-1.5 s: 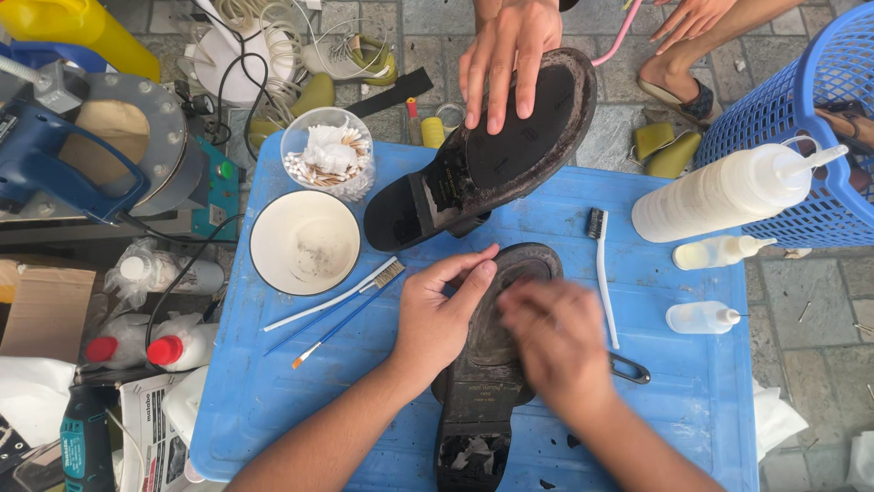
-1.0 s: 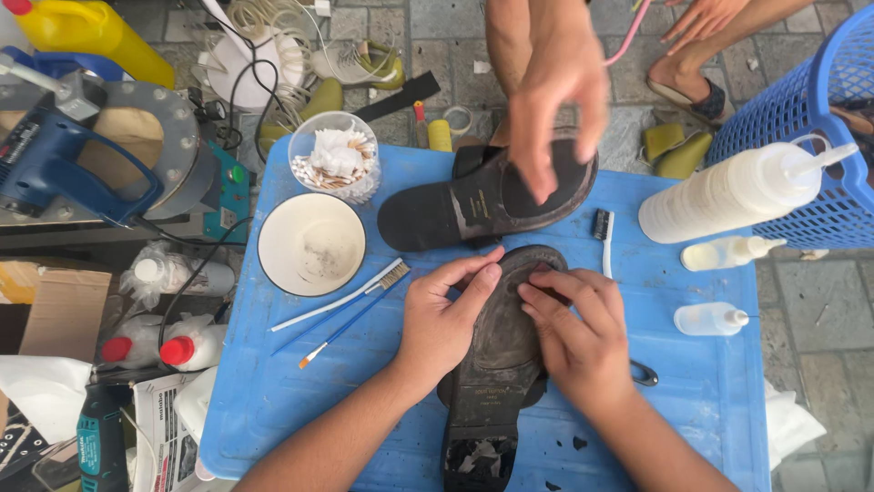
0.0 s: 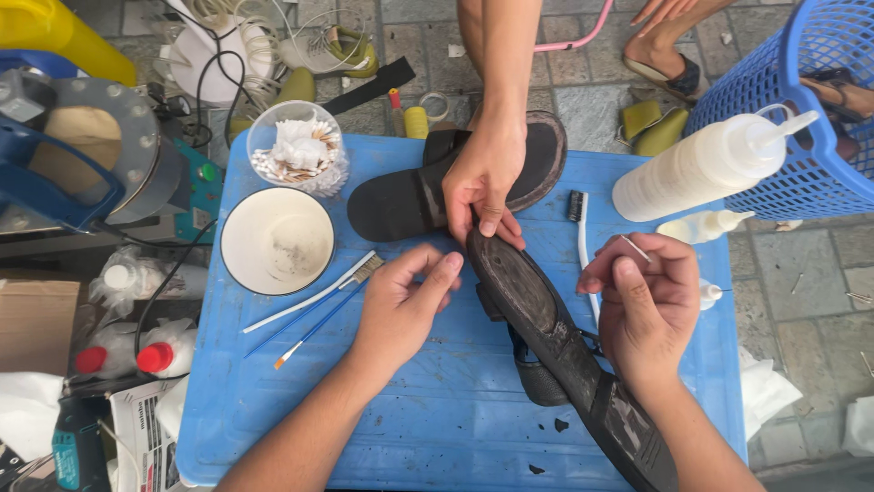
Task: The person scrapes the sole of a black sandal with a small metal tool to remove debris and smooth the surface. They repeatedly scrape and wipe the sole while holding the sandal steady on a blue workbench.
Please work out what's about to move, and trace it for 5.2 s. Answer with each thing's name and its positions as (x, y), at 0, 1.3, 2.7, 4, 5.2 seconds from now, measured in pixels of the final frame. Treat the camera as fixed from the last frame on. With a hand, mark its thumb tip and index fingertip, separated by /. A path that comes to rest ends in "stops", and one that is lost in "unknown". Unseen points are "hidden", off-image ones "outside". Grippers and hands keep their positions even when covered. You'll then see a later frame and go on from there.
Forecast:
black sandal with worn sole: (563, 355) (463, 364) (457, 368) (464, 366) (465, 360)
small reddish-brown sandpaper piece: (634, 250) (562, 274) hidden (485, 269) (563, 268)
left hand: (456, 260)/(454, 283) (478, 291)/(464, 251) (453, 252)/(460, 248) (454, 252)/(462, 252) (473, 314)/(475, 242)
right hand: (626, 267)/(639, 241) (578, 295)/(585, 281) (469, 342)/(454, 323) (478, 305)/(468, 285) (564, 282)/(570, 250)

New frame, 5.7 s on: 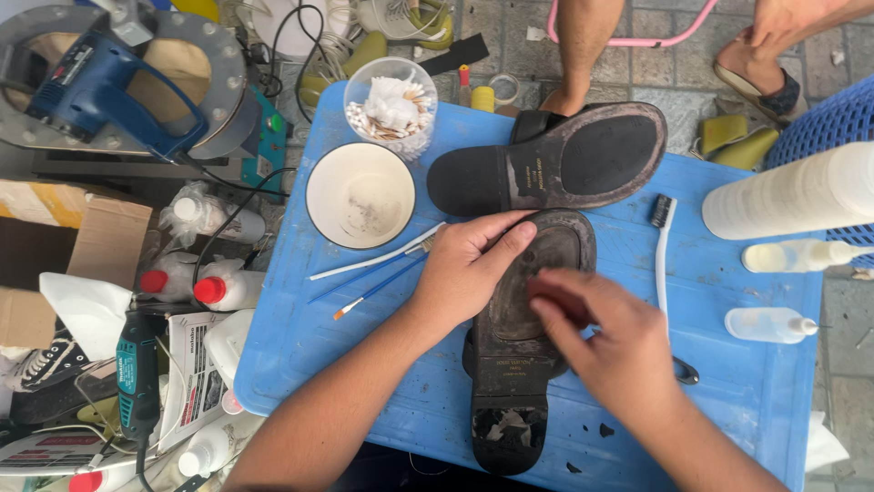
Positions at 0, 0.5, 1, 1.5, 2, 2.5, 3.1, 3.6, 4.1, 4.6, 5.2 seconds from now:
small reddish-brown sandpaper piece: (549, 291) (540, 296) (524, 321) (527, 300) (525, 321) (532, 308) (527, 308) (530, 304) (529, 307) (518, 314) (545, 289)
left hand: (529, 231)/(531, 215) (518, 220)/(526, 216) (517, 216)/(520, 238) (516, 216)/(521, 233) (514, 212)/(512, 240) (515, 215)/(511, 244) (516, 218)/(516, 239) (517, 219)/(518, 242) (520, 222)/(512, 247) (519, 222)/(518, 242) (518, 220)/(512, 248)
right hand: (535, 314)/(543, 281) (514, 303)/(540, 285) (500, 316)/(528, 308) (505, 305)/(532, 299) (503, 312)/(531, 307) (516, 298)/(543, 296) (510, 306)/(534, 305) (512, 295)/(538, 296) (513, 304)/(534, 304) (507, 306)/(524, 308) (515, 297)/(536, 293)

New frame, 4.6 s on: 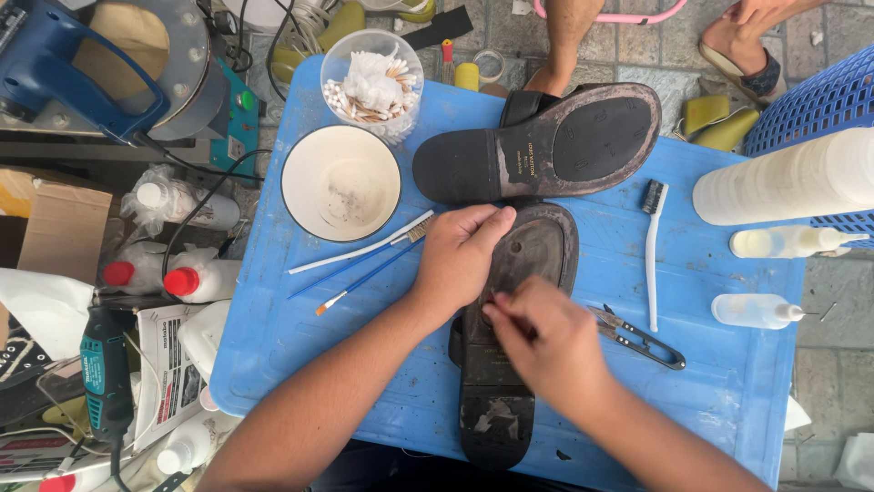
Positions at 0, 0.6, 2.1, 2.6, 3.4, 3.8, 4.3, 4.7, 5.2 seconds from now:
black sandal with worn sole: (501, 338) (506, 333) (521, 331) (519, 335) (498, 330) stops
small reddish-brown sandpaper piece: (508, 309) (535, 283) (621, 301) (609, 284) (577, 319) (563, 326) (548, 323) (560, 334) (568, 331)
left hand: (507, 213)/(507, 234) (506, 211)/(500, 240) (539, 258)/(532, 237) (521, 294)/(555, 211) (502, 393)/(529, 268) (498, 390)/(526, 268) stops
right hand: (496, 301)/(514, 303) (505, 291)/(526, 286) (601, 307)/(609, 289) (587, 286)/(595, 277) (557, 323)/(572, 317) (542, 327)/(558, 328) (528, 323)/(549, 328) (545, 335)/(563, 339) (552, 334)/(566, 335)

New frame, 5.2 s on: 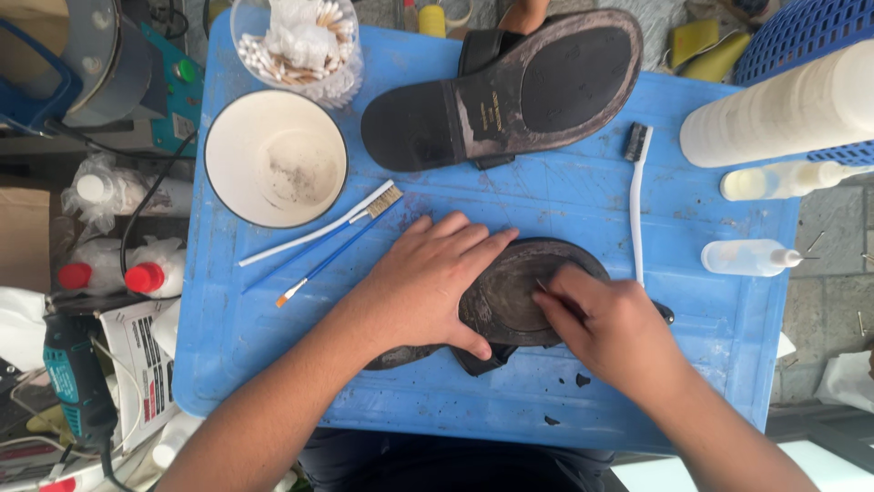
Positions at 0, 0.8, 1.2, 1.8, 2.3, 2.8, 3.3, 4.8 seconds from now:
small reddish-brown sandpaper piece: (557, 297) (559, 282) (556, 281) (556, 280) (544, 287) (519, 290) (511, 276) (532, 316)
right hand: (540, 300)/(554, 301) (537, 282)/(556, 287) (537, 285)/(553, 287) (535, 278)/(548, 279) (522, 289)/(538, 295) (502, 288)/(519, 292) (494, 277)/(512, 275) (517, 318)/(534, 312)

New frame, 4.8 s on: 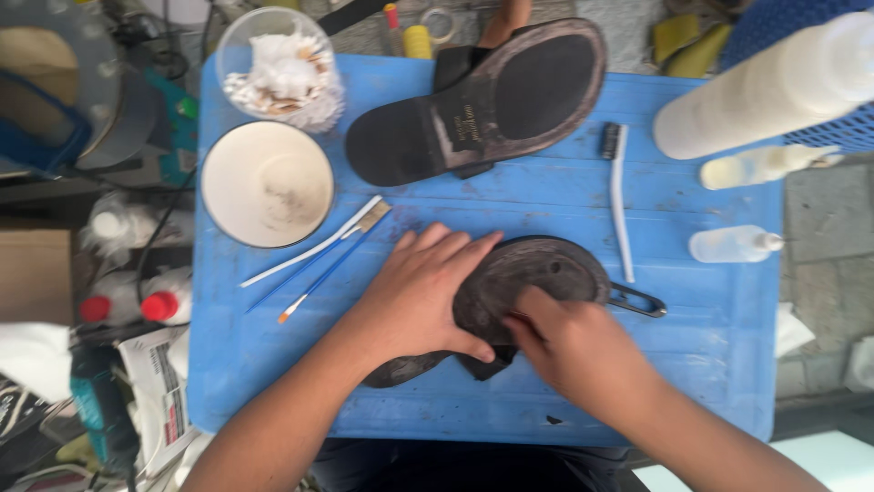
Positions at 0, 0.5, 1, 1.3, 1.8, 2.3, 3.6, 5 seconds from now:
black sandal with worn sole: (481, 309) (480, 308) (478, 309) (481, 307) (474, 312) (477, 304) (459, 303) (441, 284)
small reddish-brown sandpaper piece: (523, 321) (515, 315) (507, 313) (509, 312) (585, 276) (598, 273) (618, 264) (582, 265)
left hand: (485, 364)/(496, 233) (486, 368)/(493, 232) (485, 369)/(495, 234) (488, 365)/(497, 232) (488, 303)/(486, 229) (514, 322)/(490, 226) (479, 364)/(468, 226) (482, 338)/(455, 204)
right hand: (508, 324)/(525, 317) (506, 322)/(522, 313) (498, 323)/(509, 307) (494, 322)/(507, 308) (558, 283)/(581, 276) (573, 285)/(586, 275) (603, 277)/(594, 269) (566, 274)/(561, 267)

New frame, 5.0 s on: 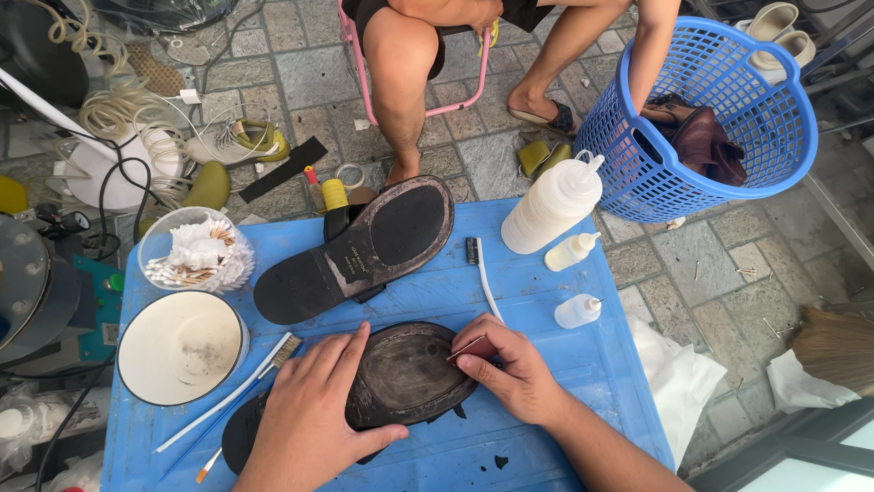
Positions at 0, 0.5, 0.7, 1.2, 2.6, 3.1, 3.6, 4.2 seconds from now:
small reddish-brown sandpaper piece: (474, 350) (481, 346) (488, 343) (478, 346) (439, 373) (413, 385) (423, 384) (400, 384)
right hand: (463, 361)/(459, 356) (474, 356)/(468, 348) (478, 356)/(471, 348) (472, 356)/(465, 346) (435, 392)/(429, 375) (405, 403)/(401, 383) (410, 402)/(411, 377) (395, 394)/(397, 379)

